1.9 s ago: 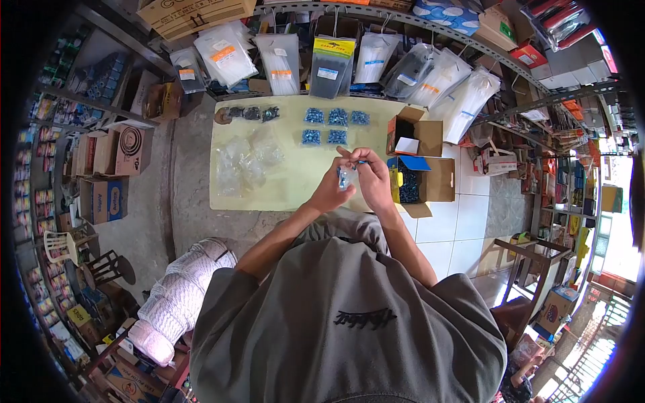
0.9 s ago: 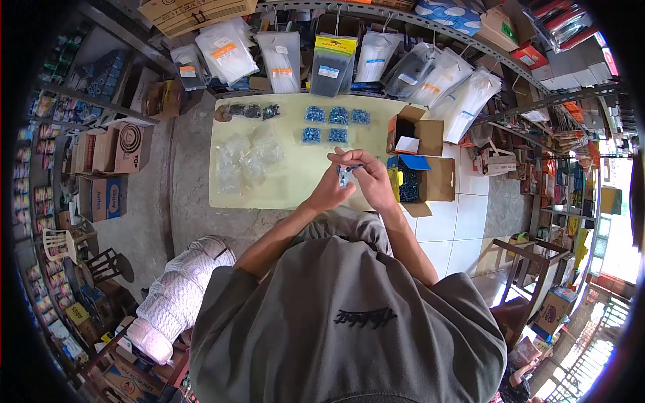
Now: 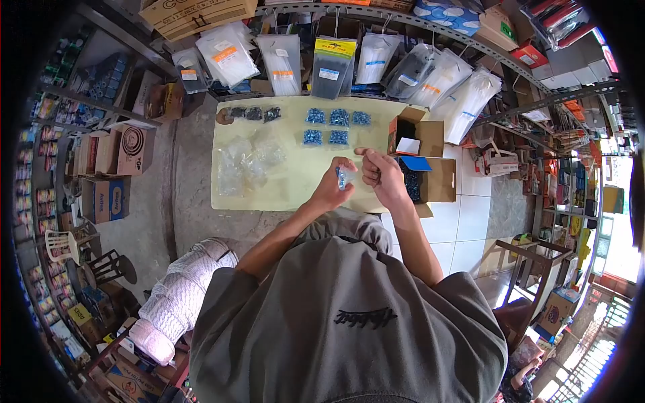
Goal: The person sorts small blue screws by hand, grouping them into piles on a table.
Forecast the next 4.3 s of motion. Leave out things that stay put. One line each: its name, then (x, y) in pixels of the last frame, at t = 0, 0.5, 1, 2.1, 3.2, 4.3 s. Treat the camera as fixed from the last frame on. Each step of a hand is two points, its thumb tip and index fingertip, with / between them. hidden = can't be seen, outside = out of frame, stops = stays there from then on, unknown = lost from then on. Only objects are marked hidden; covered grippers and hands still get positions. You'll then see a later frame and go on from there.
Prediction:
small clear plastic bag of blue screws: (342, 179) (341, 183) (342, 180) (325, 176) stops
a few small blue screws: (377, 167) (369, 169) (361, 172) (338, 172) (343, 170) hidden
left hand: (350, 184)/(351, 165) (353, 184)/(352, 164) (354, 182)/(350, 163) (334, 179)/(329, 167) stops
right hand: (372, 150)/(362, 153) (339, 173)/(343, 163) (349, 171)/(350, 165) (328, 172)/(332, 170) (336, 172)/(333, 168) (331, 166)/(328, 153)

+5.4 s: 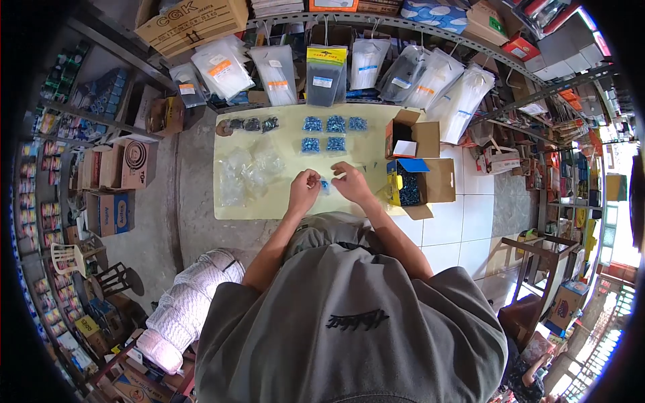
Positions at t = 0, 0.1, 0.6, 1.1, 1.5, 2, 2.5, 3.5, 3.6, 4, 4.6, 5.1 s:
right hand: (335, 181)/(336, 167) (344, 178)/(347, 163) (363, 175)/(361, 171) (327, 182)/(327, 175) (329, 184)/(329, 174) (407, 199)/(410, 177) (405, 188)/(400, 165) (397, 174)/(403, 172) (399, 177)/(400, 174) (403, 174)/(400, 173) (406, 168)/(401, 170) (419, 169)/(418, 174)

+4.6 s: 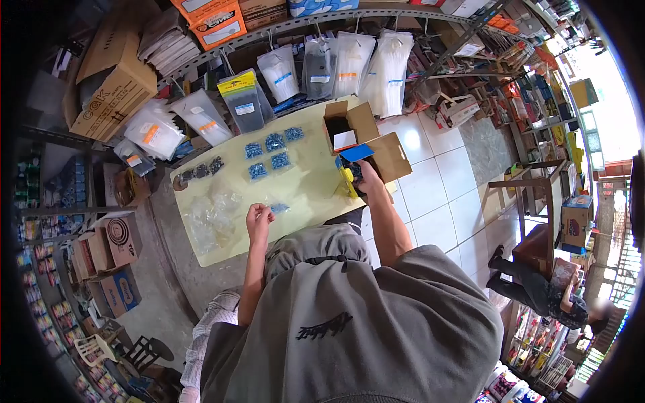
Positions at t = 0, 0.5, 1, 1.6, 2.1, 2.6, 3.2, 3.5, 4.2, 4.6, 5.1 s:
handful of small blue screws: (357, 172) (363, 171) (368, 171) (368, 173) (332, 171) (317, 161) (318, 162) (315, 161) (310, 167) stops
right hand: (353, 158)/(349, 162) (365, 155)/(366, 159) (370, 154)/(370, 159) (368, 155)/(368, 161) (328, 156)/(329, 162) (312, 157)/(315, 160) (310, 168)/(312, 161) (308, 169)/(311, 161) (306, 169)/(310, 153) (296, 158)/(290, 151) (284, 159)/(284, 154)

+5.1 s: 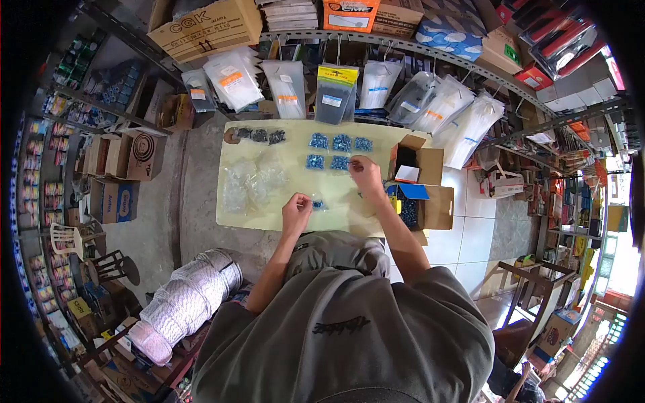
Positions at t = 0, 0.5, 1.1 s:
right hand: (350, 166)/(351, 162) (319, 200)/(320, 194) (322, 195)/(323, 190)

